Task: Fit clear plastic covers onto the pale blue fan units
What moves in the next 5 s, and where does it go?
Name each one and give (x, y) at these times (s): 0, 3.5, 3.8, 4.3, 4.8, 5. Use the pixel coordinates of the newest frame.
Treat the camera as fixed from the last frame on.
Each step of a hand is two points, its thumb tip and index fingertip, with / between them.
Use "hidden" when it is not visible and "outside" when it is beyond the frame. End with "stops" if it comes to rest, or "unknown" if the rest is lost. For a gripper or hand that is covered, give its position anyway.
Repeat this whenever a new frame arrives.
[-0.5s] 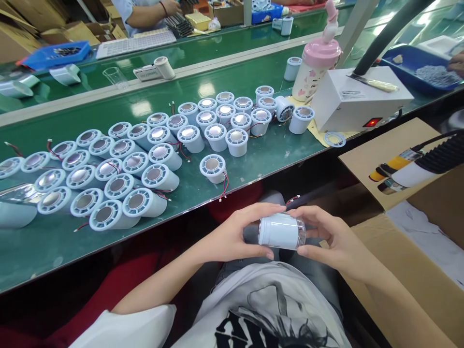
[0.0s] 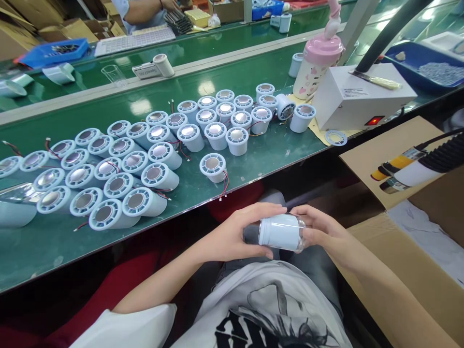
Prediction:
pale blue fan unit: (279, 233) (227, 62) stops
pale blue fan unit: (213, 167) (258, 208) (272, 226) (269, 228) (286, 219) (291, 217)
clear plastic cover: (289, 234) (228, 66) stops
clear plastic cover: hidden (323, 229) (300, 211) (299, 211) (299, 222) (300, 219)
left hand: (273, 263)/(289, 213) (254, 186)/(263, 199) (293, 223)/(288, 222) (287, 221)/(286, 224) (292, 245)/(298, 205) (294, 241)/(298, 201)
right hand: (298, 229)/(290, 219) (314, 236)/(302, 217) (303, 218)/(291, 218) (306, 220)/(289, 216) (304, 213)/(314, 228) (310, 210)/(315, 220)

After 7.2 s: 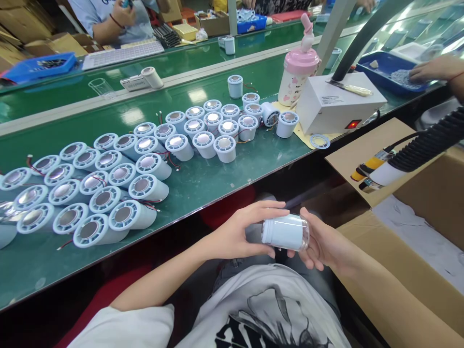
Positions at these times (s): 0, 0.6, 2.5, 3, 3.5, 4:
pale blue fan unit: (283, 232) (285, 226) hidden (198, 83) stops
pale blue fan unit: (225, 148) (225, 148) (225, 148) (223, 146) (242, 180) (257, 219)
clear plastic cover: (291, 233) (293, 228) hidden (199, 86) stops
clear plastic cover: hidden hidden hidden hidden (312, 228) (282, 201)
left hand: (276, 263)/(293, 217) (283, 255)/(288, 202) unknown
right hand: (294, 208)/(287, 243) (296, 248)/(291, 209) unknown

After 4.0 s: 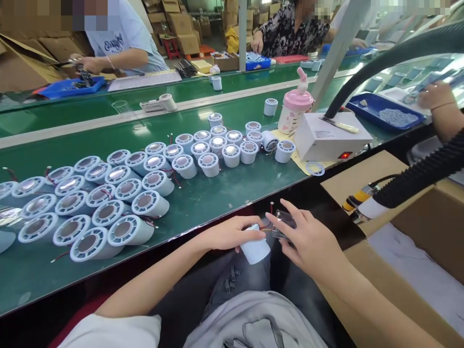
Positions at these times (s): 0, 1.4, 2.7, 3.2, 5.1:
pale blue fan unit: (254, 245) (273, 255) (275, 261) (275, 256) (233, 117)
clear plastic cover: (280, 227) (285, 255) (286, 261) (284, 257) (233, 120)
left hand: (267, 239)/(267, 239) (271, 286)/(283, 232) (268, 292)/(283, 238) (273, 284)/(279, 237) unknown
right hand: (289, 237)/(266, 218) (289, 275)/(287, 244) (287, 234)/(278, 262) (290, 243)/(279, 255) unknown

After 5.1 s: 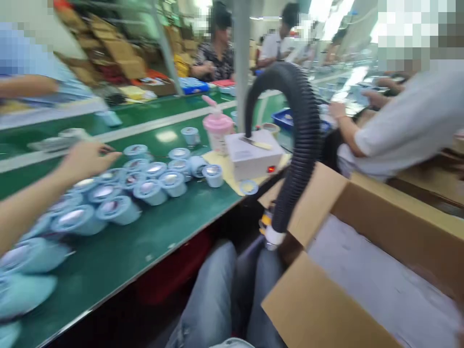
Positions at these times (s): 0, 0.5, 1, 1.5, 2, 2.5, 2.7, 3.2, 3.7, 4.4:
pale blue fan unit: (151, 191) (148, 227) (153, 259) (194, 299) (208, 310) (219, 295) (216, 297) (226, 291) (229, 305) (230, 307)
clear plastic cover: hidden hidden hidden (188, 312) (204, 323) (196, 337) (191, 341) (193, 334) outside outside

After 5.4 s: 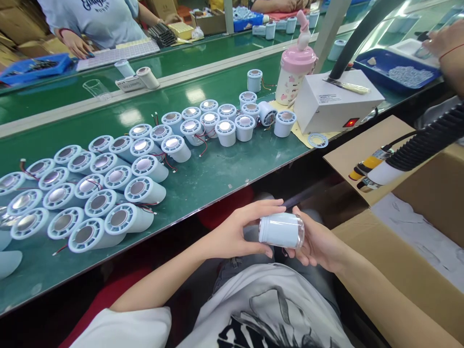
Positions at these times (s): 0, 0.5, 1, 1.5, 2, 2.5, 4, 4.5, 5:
pale blue fan unit: (279, 230) (279, 225) (284, 237) (286, 245) (312, 249) (303, 246) (230, 59) (214, 77) (214, 77)
pale blue fan unit: (225, 132) (225, 132) (225, 132) (225, 132) (225, 132) (225, 132) (225, 132) (232, 162) (226, 179)
clear plastic cover: (288, 231) (287, 226) (293, 240) (295, 247) (323, 254) (311, 248) (232, 63) (215, 82) (215, 82)
left hand: (276, 264)/(287, 212) (279, 252)/(281, 206) (277, 275)/(281, 202) (276, 277)/(289, 217) (295, 281)/(305, 214) (287, 272)/(298, 216) (230, 68)/(221, 65) (239, 169)/(229, 155) (241, 186)/(226, 170)
right hand: (288, 209)/(281, 241) (298, 251)/(296, 205) (301, 250)/(303, 239) (299, 253)/(294, 247) (309, 272)/(316, 234) (315, 254)/(298, 222) unknown

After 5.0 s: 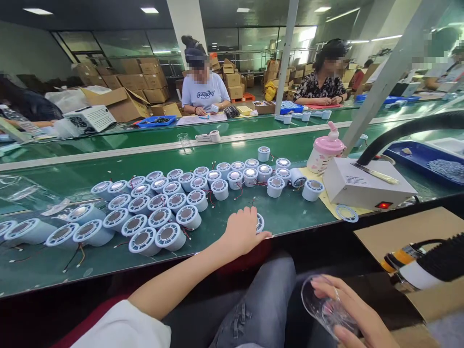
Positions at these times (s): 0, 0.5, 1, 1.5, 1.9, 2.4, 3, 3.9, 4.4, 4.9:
pale blue fan unit: (257, 224) (288, 289) (305, 294) (307, 297) (307, 302) (307, 305) (397, 292) (341, 309) (335, 323) (334, 327)
clear plastic cover: (326, 304) (316, 287) (318, 300) (318, 304) (319, 310) (319, 314) (404, 306) (355, 325) (349, 337) (347, 340)
left hand: (270, 235)/(259, 216) (303, 290)/(303, 289) (307, 330)/(319, 280) (306, 334)/(316, 272) (300, 344)/(318, 279) (297, 347)/(316, 281) (412, 289)/(409, 280) outside/(349, 290) outside/(347, 300) outside/(348, 306)
right hand: (332, 323)/(314, 290) (313, 302)/(305, 296) (328, 286)/(331, 311) (326, 329)/(321, 293) (326, 336)/(322, 293) (326, 341)/(323, 297) (399, 317)/(416, 312) outside/(364, 322) outside/(354, 318) (365, 337)/(347, 322)

